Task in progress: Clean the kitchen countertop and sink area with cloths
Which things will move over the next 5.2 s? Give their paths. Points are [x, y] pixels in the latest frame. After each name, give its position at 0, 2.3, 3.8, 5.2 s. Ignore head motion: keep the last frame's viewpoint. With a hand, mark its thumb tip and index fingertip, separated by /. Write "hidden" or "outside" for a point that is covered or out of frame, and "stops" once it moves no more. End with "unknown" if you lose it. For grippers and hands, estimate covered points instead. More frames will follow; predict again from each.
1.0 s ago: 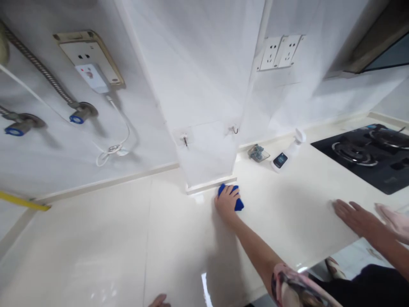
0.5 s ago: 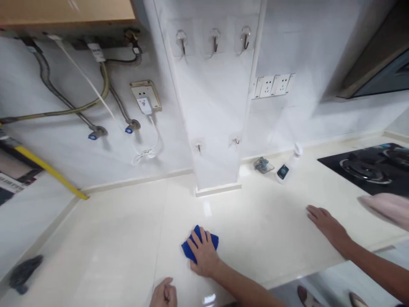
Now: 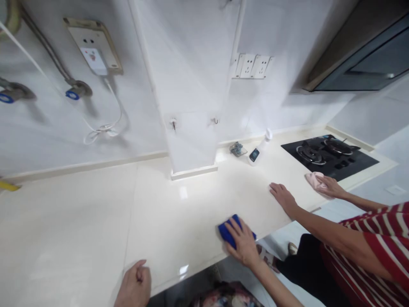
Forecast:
blue cleaning cloth: [235, 232] [223, 226] [212, 239] [195, 229]
left hand: [143, 268]/[143, 261] [142, 271]/[145, 265] [202, 248]/[192, 228] [176, 223]/[177, 220]
right hand: [230, 243]/[226, 224] [222, 215]/[227, 216] [214, 220]/[215, 223] [217, 219]/[216, 214]

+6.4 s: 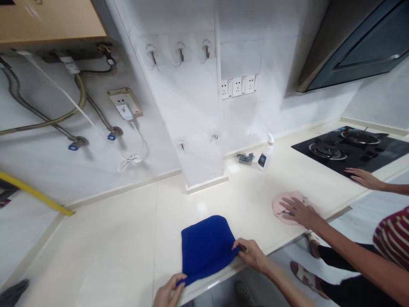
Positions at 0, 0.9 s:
blue cleaning cloth: [207, 248] [203, 234]
left hand: [182, 282]/[185, 278] [193, 247]/[192, 233]
right hand: [240, 253]/[233, 251] [210, 234]/[207, 221]

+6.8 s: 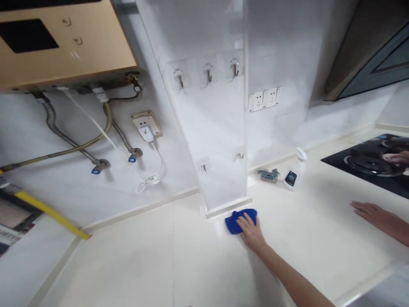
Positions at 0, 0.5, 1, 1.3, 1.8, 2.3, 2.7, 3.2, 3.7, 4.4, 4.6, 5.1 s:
blue cleaning cloth: [240, 221] [231, 218] [206, 239] [227, 297] [351, 272] outside [254, 296] [223, 298] outside outside outside [226, 300]
right hand: [244, 231]/[236, 221] [223, 225]/[225, 217] [201, 258]/[200, 244] outside/[222, 300] [340, 279]/[344, 269] outside outside/[249, 292] outside/[216, 287] outside [234, 305]/outside outside [248, 286]/[246, 278]

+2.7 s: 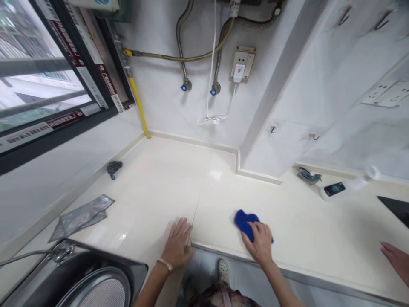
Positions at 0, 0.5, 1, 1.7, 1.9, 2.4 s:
blue cleaning cloth: [251, 226] [229, 214] [197, 232] [236, 230] [230, 231] [240, 212]
left hand: [191, 249]/[192, 227] [148, 259]/[148, 254] [180, 256]/[179, 250] [214, 230]/[214, 229] [216, 223]/[223, 224] [232, 209]/[226, 210]
right hand: [246, 232]/[247, 223] [219, 217]/[226, 207] [195, 248]/[192, 233] [244, 217]/[234, 220] [243, 222]/[233, 225] [259, 215]/[260, 211]

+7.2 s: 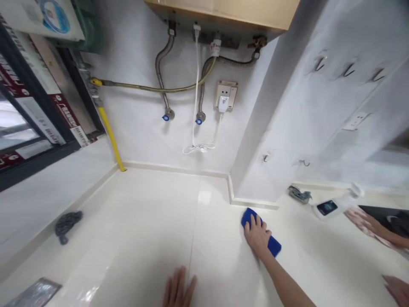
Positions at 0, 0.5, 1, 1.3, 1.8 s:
blue cleaning cloth: [259, 232] [221, 235] [270, 301] [312, 294] [215, 286]
left hand: [194, 304]/[196, 279] [183, 306]/[194, 279] unknown
right hand: [249, 224]/[252, 216] [209, 234]/[209, 221] [255, 301]/[248, 275] [291, 275]/[293, 262] [197, 298]/[195, 272]

